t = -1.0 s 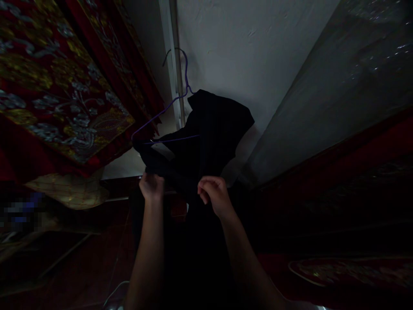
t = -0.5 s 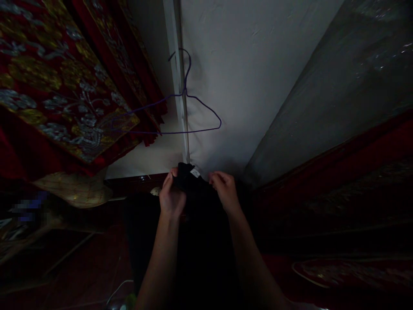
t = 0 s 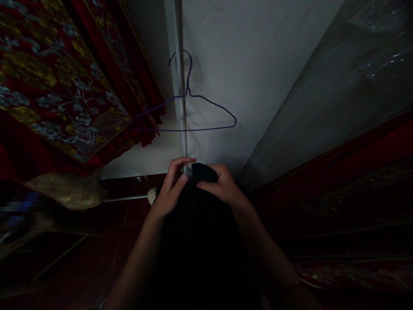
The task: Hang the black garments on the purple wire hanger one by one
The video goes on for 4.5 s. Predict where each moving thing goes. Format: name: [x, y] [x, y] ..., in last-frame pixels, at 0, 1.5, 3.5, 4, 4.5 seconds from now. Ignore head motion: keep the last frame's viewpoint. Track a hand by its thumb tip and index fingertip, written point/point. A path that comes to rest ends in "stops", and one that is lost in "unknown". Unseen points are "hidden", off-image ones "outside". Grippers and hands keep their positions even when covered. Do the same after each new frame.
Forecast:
black short-sleeved dress: [197, 220] [193, 201] [198, 193] [205, 200] [204, 200]
left hand: [188, 177]/[194, 170] [146, 183]/[151, 181] [127, 119]/[133, 123] [144, 141]/[149, 143] [143, 137]/[148, 136]
right hand: [194, 183]/[196, 181] [217, 142]/[217, 145] [218, 144]/[214, 149] [230, 136]/[224, 135] [222, 139]/[222, 144]

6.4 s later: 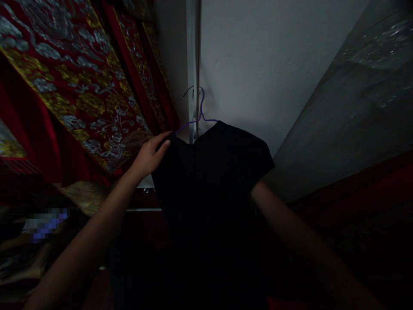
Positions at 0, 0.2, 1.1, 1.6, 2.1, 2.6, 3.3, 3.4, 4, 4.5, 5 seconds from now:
black short-sleeved dress: [208, 207] [211, 203] [204, 198] [215, 195] [186, 221] [187, 228] [216, 207] [216, 210] [196, 200] [208, 206] [196, 204]
purple wire hanger: [204, 136] [204, 135] [198, 126] [235, 103] [178, 183] [162, 172] [221, 135] [213, 137] [195, 125] [195, 134] [195, 134]
left hand: [169, 141]/[171, 132] [169, 141]/[172, 137] [153, 132]/[156, 129] [176, 151]/[180, 146] [186, 194]/[193, 195] [144, 165]/[147, 159] [196, 190]/[204, 172] [199, 190]/[207, 172] [185, 186]/[183, 185] [186, 201]/[180, 198] [191, 212]/[178, 192]

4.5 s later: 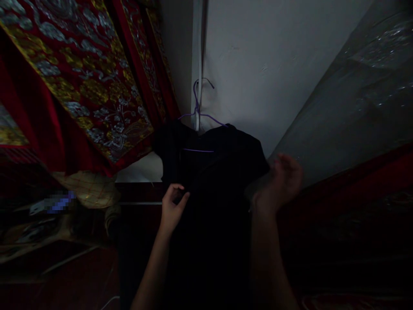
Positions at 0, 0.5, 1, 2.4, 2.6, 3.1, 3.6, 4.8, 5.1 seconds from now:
black short-sleeved dress: [210, 198] [198, 196] [198, 192] [204, 192] [206, 191] [200, 196] [180, 180] [205, 246] [202, 240]
left hand: [188, 193]/[182, 189] [192, 203]/[180, 184] [197, 203]/[191, 194] [206, 204]/[206, 206] [212, 199]/[213, 201] [198, 137]/[200, 138] [110, 154]/[114, 149] [218, 216]/[219, 221] [213, 212]/[215, 207]
right hand: [273, 163]/[276, 160] [190, 198]/[194, 199] [199, 198]/[199, 202] [204, 137]/[204, 148] [200, 121]/[199, 137] [203, 136]/[204, 148] [198, 187]/[201, 199] unknown

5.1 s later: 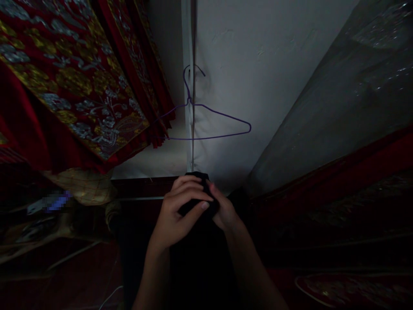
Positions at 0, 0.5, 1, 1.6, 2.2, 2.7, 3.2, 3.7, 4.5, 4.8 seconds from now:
black short-sleeved dress: [197, 232] [200, 215] [197, 194] [193, 196] [207, 196] [201, 195] [205, 187] [206, 185] [172, 206] [168, 211]
purple wire hanger: [192, 118] [192, 118] [192, 118] [192, 118] [192, 118] [196, 118] [191, 117] [189, 118] [151, 160] [154, 167]
left hand: [208, 205]/[210, 199] [183, 198]/[178, 203] [162, 181]/[163, 180] [165, 184]/[162, 189] [144, 148]/[150, 146] [154, 128]/[163, 123] [152, 114]/[151, 120] [146, 116]/[147, 122] [151, 137]/[157, 145] [158, 142]/[168, 145]
right hand: [209, 183]/[195, 184] [202, 178]/[201, 185] [207, 141]/[203, 126] [208, 143]/[200, 133] [223, 142]/[228, 150] [237, 135]/[240, 114] unknown

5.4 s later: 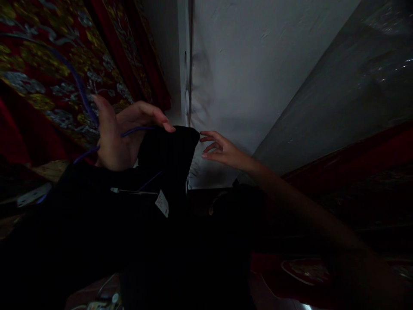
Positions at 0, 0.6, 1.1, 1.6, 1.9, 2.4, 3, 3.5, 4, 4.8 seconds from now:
black short-sleeved dress: [145, 237] [159, 230] [197, 185] [193, 188] [184, 184] [174, 180] [175, 182] [181, 171] [174, 178] [169, 178]
purple wire hanger: [116, 159] [123, 153] [209, 98] [194, 108] [184, 108] [185, 110] [185, 109] [193, 107] stops
left hand: [100, 82]/[163, 122] [151, 102]/[169, 113] [119, 146]/[152, 150] [156, 163]/[157, 161] [151, 152]/[147, 150] [139, 150]/[131, 144] [143, 153]/[136, 151] unknown
right hand: [202, 157]/[199, 135] [209, 128]/[201, 135] [273, 114]/[258, 116] [255, 119]/[240, 122] [236, 127]/[221, 132] [227, 135]/[216, 137] [224, 150]/[223, 143] [197, 160]/[192, 164] [193, 163]/[192, 168] [176, 188]/[170, 195]

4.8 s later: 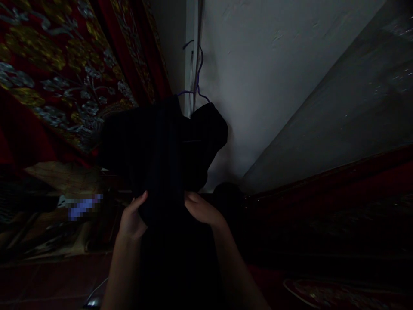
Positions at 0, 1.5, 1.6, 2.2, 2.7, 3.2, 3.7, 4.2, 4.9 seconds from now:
black short-sleeved dress: [168, 185] [192, 183] [192, 184] stops
left hand: [151, 190]/[153, 190] [193, 197]/[196, 193] [191, 196]/[194, 192] [190, 200]/[195, 197] [193, 201]/[196, 196] [191, 202]/[193, 200] [198, 199]/[201, 200] [193, 201]/[196, 196] [192, 205]/[194, 205]
right hand: [175, 197]/[168, 204] [194, 192]/[192, 200] [194, 192]/[190, 198] [191, 193]/[188, 200] [193, 194]/[190, 201] [190, 195]/[187, 202] [204, 174]/[198, 180] [196, 194]/[193, 201] [196, 199]/[192, 206]

